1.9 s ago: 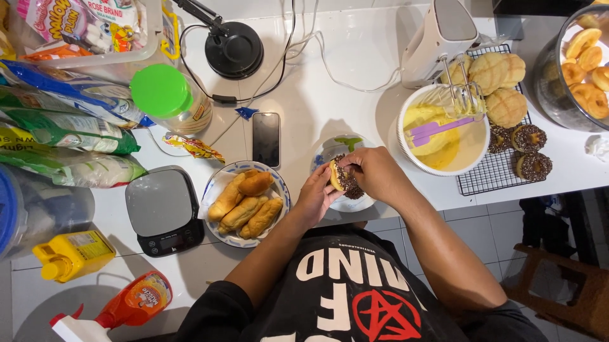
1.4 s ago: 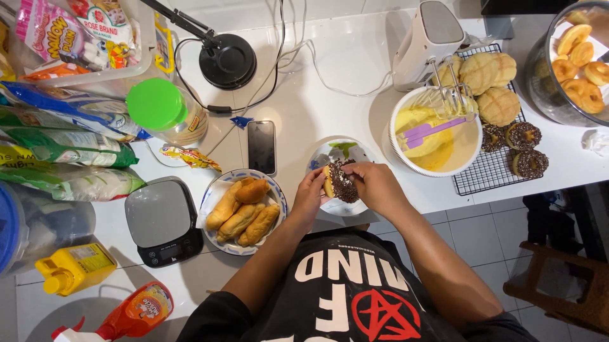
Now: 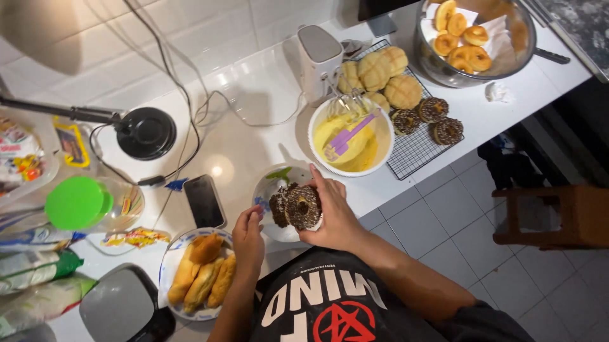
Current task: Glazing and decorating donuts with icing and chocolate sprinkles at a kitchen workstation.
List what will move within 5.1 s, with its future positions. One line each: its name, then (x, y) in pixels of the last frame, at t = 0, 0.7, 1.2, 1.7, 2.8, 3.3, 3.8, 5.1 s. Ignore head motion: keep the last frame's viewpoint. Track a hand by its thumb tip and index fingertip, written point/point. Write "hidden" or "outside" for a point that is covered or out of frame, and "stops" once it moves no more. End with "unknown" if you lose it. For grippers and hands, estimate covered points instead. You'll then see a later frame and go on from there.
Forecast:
chocolate sprinkle donut: (303, 206) (420, 143) (422, 141) stops
floral plate of chocolate sprinkles: (287, 201) (287, 201) (287, 201) (296, 201) (304, 194) (293, 197) stops
left hand: (254, 214)/(261, 207) (255, 222)/(260, 217) (265, 224)/(269, 218) (246, 231)/(253, 222) (276, 248)/(274, 237) (271, 254)/(275, 243) (279, 243)/(280, 233) (411, 168)/(379, 142)
right hand: (302, 232)/(313, 167) (410, 150)/(453, 118) (412, 149)/(456, 117) (343, 209)/(334, 204) (329, 198)/(336, 194) (423, 236)/(427, 232) (488, 189)/(493, 193) (437, 105)/(421, 115)

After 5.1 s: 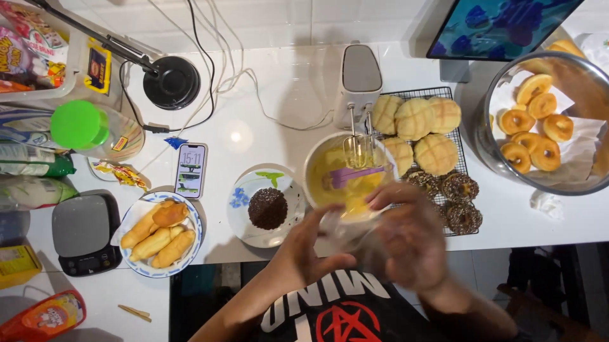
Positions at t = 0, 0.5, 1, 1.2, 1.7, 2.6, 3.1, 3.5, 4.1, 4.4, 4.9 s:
clear plastic bag of sprinkles: (362, 242) (306, 262) (305, 242) (305, 245) (310, 246) (310, 238) (304, 239) (309, 243) (300, 235) (273, 231) (270, 215)
left hand: (353, 261)/(340, 215) (260, 272)/(266, 253) (174, 262)/(182, 247) (172, 266)/(181, 250) (169, 265)/(180, 249) (170, 268)/(181, 253) (171, 265)/(183, 250) (172, 263)/(183, 247) (205, 253)/(211, 234) (226, 239)/(227, 210) (232, 222)/(230, 217)
right hand: (391, 227)/(379, 222) (276, 244)/(269, 264) (271, 239)/(274, 251) (270, 241)/(272, 254) (271, 242)/(272, 257) (269, 238)/(274, 251) (263, 235)/(267, 246) (270, 242)/(273, 256) (273, 252)/(271, 256) (248, 249)/(243, 243) (245, 230)/(245, 208)

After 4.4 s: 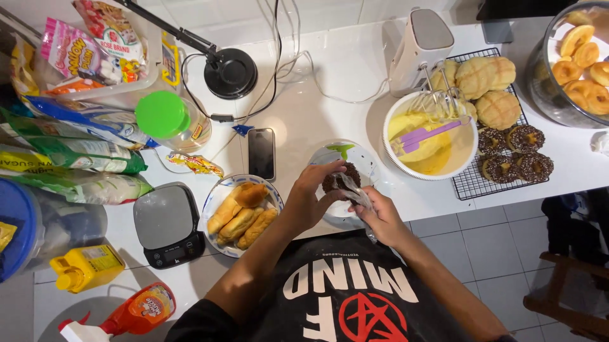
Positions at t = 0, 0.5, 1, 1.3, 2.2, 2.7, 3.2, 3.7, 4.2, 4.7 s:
clear plastic bag of sprinkles: (358, 198) (353, 182) (368, 188) (479, 100) (426, 8) (422, 23) stops
left hand: (344, 193)/(343, 164) (351, 173)/(351, 168) (393, 188)/(398, 176) (333, 182)/(309, 156) unknown
right hand: (356, 206)/(350, 201) (353, 186)/(348, 167) (398, 182)/(381, 171) (550, 56)/(523, 61) outside unknown

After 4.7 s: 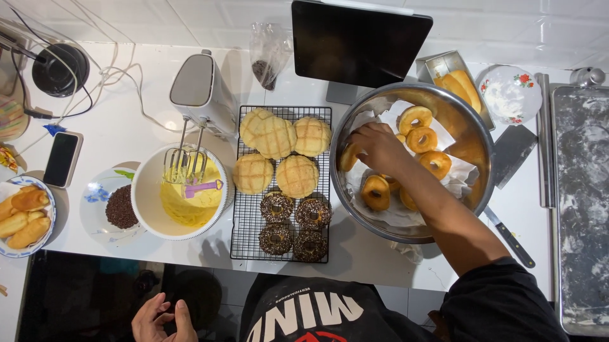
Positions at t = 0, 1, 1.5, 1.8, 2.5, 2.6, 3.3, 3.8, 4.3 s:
golden ring donut: (422, 140) (422, 140) (420, 141) (433, 133) (345, 287) (326, 292) outside outside outside
golden ring donut: (349, 157) (355, 144) stops
purple spatula: (196, 189) (196, 189) (196, 189) (196, 189) (196, 189) (196, 189) (196, 189) (191, 186) (179, 201)
left hand: (179, 298)/(163, 295) (196, 279)/(178, 273) (211, 273)/(196, 263) (220, 268)/(205, 258) (351, 326)/(337, 265) (337, 326)/(318, 269) outside outside outside
right hand: (357, 157)/(350, 146) (463, 119)/(460, 110) (432, 140)/(416, 124) (439, 132)/(440, 126) (364, 299)/(361, 313) (348, 307)/(344, 317) (127, 297)/(114, 301) (198, 218)/(195, 188) (190, 224)/(201, 225)

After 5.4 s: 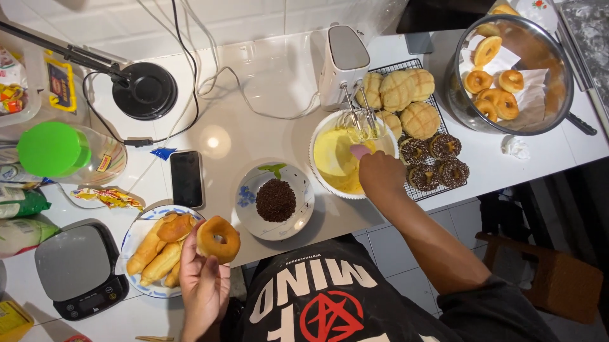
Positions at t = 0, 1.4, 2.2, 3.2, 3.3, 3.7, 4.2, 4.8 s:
golden ring donut: (218, 239) (381, 136) (399, 139) (407, 149) (409, 152) (399, 156) (400, 156) (403, 162)
purple spatula: (361, 152) (415, 155) (419, 161) (435, 183) (440, 161) (450, 165) (429, 150) (419, 147)
left hand: (216, 258)/(198, 225) (363, 135)/(373, 118) (410, 169)/(376, 106) (401, 168)/(391, 121) (400, 166)/(397, 124) (380, 153)/(394, 137) (381, 148)/(405, 147) (380, 152)/(404, 144)
right hand: (377, 169)/(370, 170) (482, 154)/(460, 149) (467, 168)/(458, 161) (488, 174)/(473, 169) (493, 159)/(484, 154) (522, 154)/(496, 152) (504, 145)/(480, 142) (498, 150)/(477, 144)

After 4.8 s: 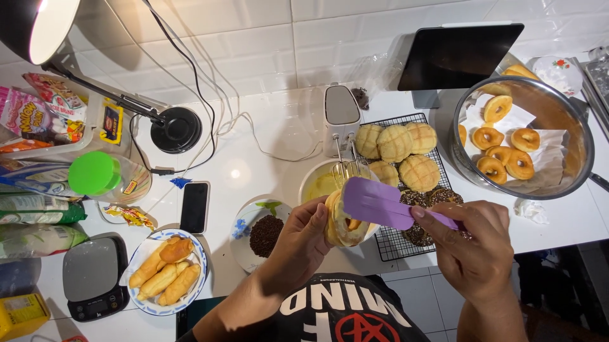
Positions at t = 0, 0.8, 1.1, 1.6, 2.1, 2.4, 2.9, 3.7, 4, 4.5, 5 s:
golden ring donut: (347, 219) (348, 216) (352, 223) (349, 228) (341, 228) (329, 220) (324, 223) (332, 240) (339, 248) (341, 240) (321, 202)
purple spatula: (378, 204) (375, 214) (392, 204) (386, 204) (379, 211) (392, 208) (400, 207) (404, 211) (400, 208) (423, 181) (375, 221)
left hand: (323, 208)/(354, 201) (336, 234)/(338, 186) (357, 254)/(333, 195) (353, 250)/(330, 223) (342, 248)/(327, 236) (321, 249)/(310, 195) (296, 233)/(314, 201) (309, 220)/(343, 237) (319, 221)/(351, 241) (317, 224)/(345, 215) (316, 231)/(295, 188)
right hand: (446, 217)/(421, 209) (416, 239)/(417, 231) (427, 238)/(433, 230) (427, 239)/(425, 226) (423, 243)/(419, 229) (437, 240)/(437, 227) (448, 230)/(446, 223) (465, 225)/(448, 224) (462, 212)/(452, 214) (484, 193)/(473, 191) (411, 251)/(411, 237)

